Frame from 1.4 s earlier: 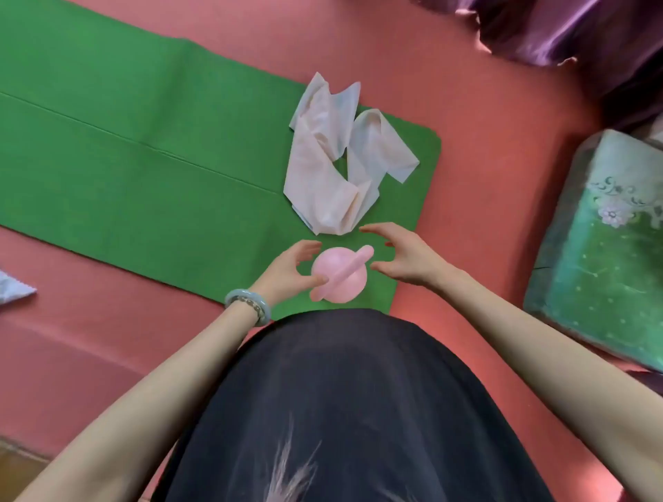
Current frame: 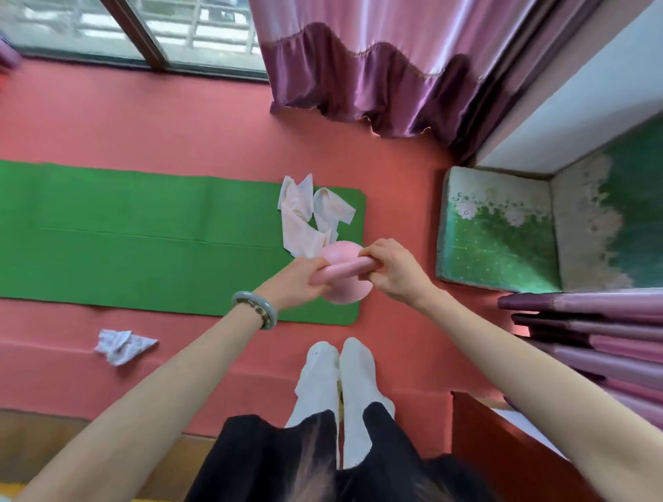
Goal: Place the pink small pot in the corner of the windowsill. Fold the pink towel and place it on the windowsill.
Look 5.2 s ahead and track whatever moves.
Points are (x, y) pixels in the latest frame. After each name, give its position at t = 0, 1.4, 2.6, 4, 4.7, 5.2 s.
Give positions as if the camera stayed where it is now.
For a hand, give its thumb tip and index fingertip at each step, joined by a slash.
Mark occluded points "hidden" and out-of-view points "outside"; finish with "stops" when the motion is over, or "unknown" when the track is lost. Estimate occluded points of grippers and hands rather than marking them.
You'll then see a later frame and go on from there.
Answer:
pink kettlebell-shaped pot: (343, 272) outside (649, 143) (540, 193) stops
left hand: (325, 285)/(328, 279) outside outside (597, 152)/(612, 151) outside outside
right hand: (364, 276)/(361, 264) outside outside (627, 171)/(636, 170) outside outside

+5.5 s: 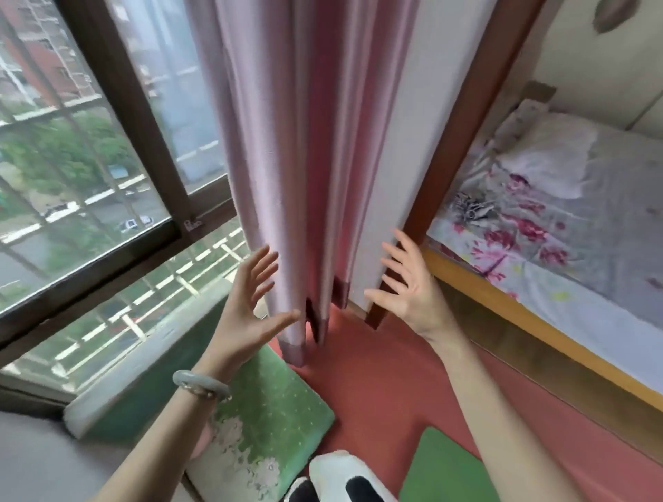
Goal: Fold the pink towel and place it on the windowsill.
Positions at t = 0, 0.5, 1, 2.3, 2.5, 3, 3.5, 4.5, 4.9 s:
left hand: (305, 310)/(272, 246) (464, 301)/(445, 240) (607, 255)/(601, 205) outside outside outside outside outside outside
right hand: (361, 295)/(389, 232) (512, 311)/(558, 271) (640, 278)/outside outside outside outside outside outside outside

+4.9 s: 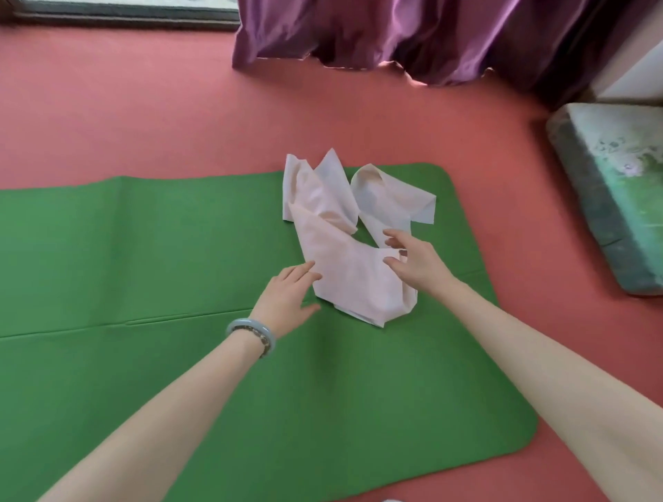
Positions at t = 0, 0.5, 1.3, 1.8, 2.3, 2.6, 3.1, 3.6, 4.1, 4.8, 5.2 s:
pink towel: (350, 238) (350, 244) outside hidden hidden hidden hidden hidden hidden hidden hidden
left hand: (320, 303)/(321, 271) (311, 312)/(316, 309) unknown
right hand: (387, 261)/(385, 232) (376, 271)/(373, 269) unknown

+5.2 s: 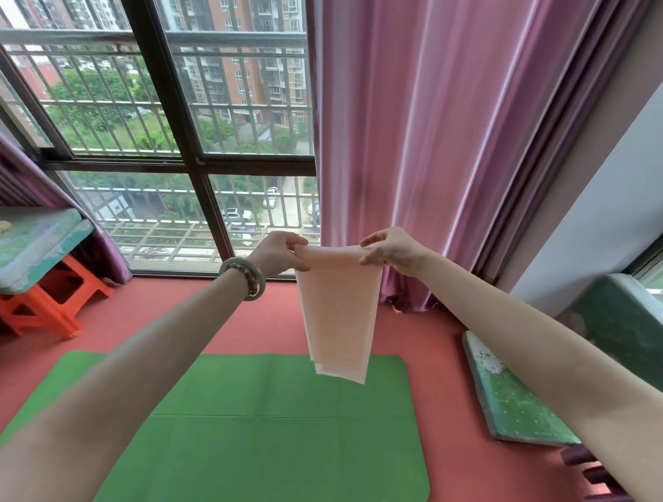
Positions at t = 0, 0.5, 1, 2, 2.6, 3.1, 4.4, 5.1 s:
pink towel: (339, 308) (343, 307) (348, 268) (339, 312) (349, 311) (347, 303) (339, 293) (331, 320)
left hand: (307, 269)/(306, 244) (313, 252)/(311, 252) (340, 302)/(340, 284) (343, 297)/(349, 281) (323, 270)/(310, 270) (318, 265)/(320, 264) (294, 305)/(299, 305) (327, 298)/(337, 307)
right hand: (361, 267)/(360, 250) (363, 250)/(364, 247) (355, 186)/(356, 185) (369, 280)/(364, 286) (372, 270)/(371, 255) (367, 265)/(366, 258) (384, 255)/(379, 259) (329, 303)/(322, 301)

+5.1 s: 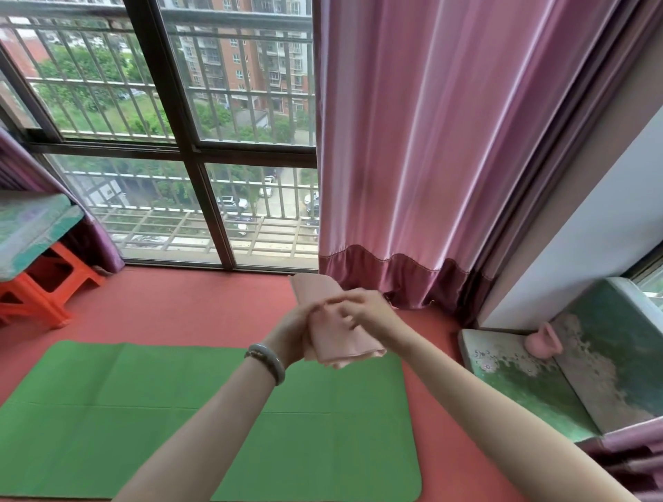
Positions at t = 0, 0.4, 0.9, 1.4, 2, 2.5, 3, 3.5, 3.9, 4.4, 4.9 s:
pink towel: (334, 326) (335, 325) (372, 347) (551, 397) (618, 366) (578, 313) (527, 329) (494, 344) stops
left hand: (330, 302)/(340, 311) (322, 309)/(329, 316) (354, 331)/(356, 339) (543, 382)/(554, 372) (616, 351)/(619, 342) (574, 301)/(572, 296) (526, 318)/(525, 317) (491, 332)/(497, 332) (495, 338)/(497, 325) (539, 309)/(527, 293) (581, 234)/(560, 207)
right hand: (333, 309)/(325, 306) (363, 318)/(353, 316) (409, 351)/(400, 332) (613, 414)/(599, 388) outside (622, 313)/(613, 299) (547, 338)/(549, 333) (501, 352)/(503, 349) (511, 354)/(513, 354) (564, 316)/(562, 303) (631, 230)/(633, 207)

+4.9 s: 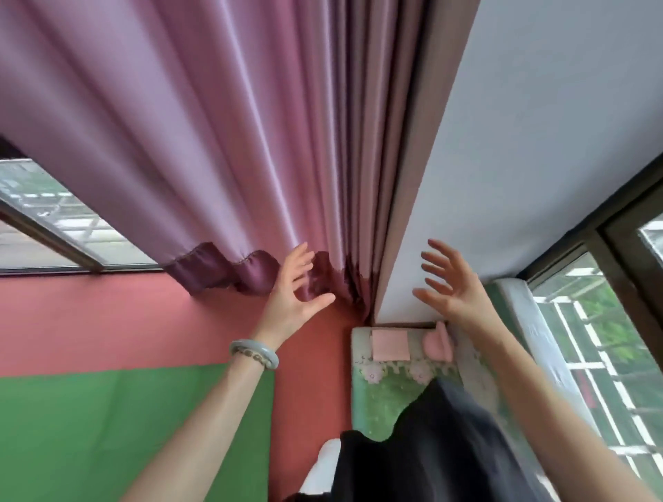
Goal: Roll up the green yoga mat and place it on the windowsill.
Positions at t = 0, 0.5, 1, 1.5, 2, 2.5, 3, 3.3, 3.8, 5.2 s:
green yoga mat: (114, 435) (114, 435) (114, 435) (114, 435) (114, 435) (114, 435) (114, 435) (114, 435) (114, 435) (178, 447)
left hand: (334, 300)/(309, 247) (200, 435)/(118, 375) outside outside outside outside outside (246, 494)/outside (273, 479)/(254, 482) (243, 469)/(235, 465)
right hand: (415, 292)/(425, 244) (288, 351)/(271, 275) outside outside outside (73, 442)/(21, 438) (187, 420)/(167, 419) (239, 415)/(224, 416) (273, 418)/(259, 419) (231, 423)/(232, 422)

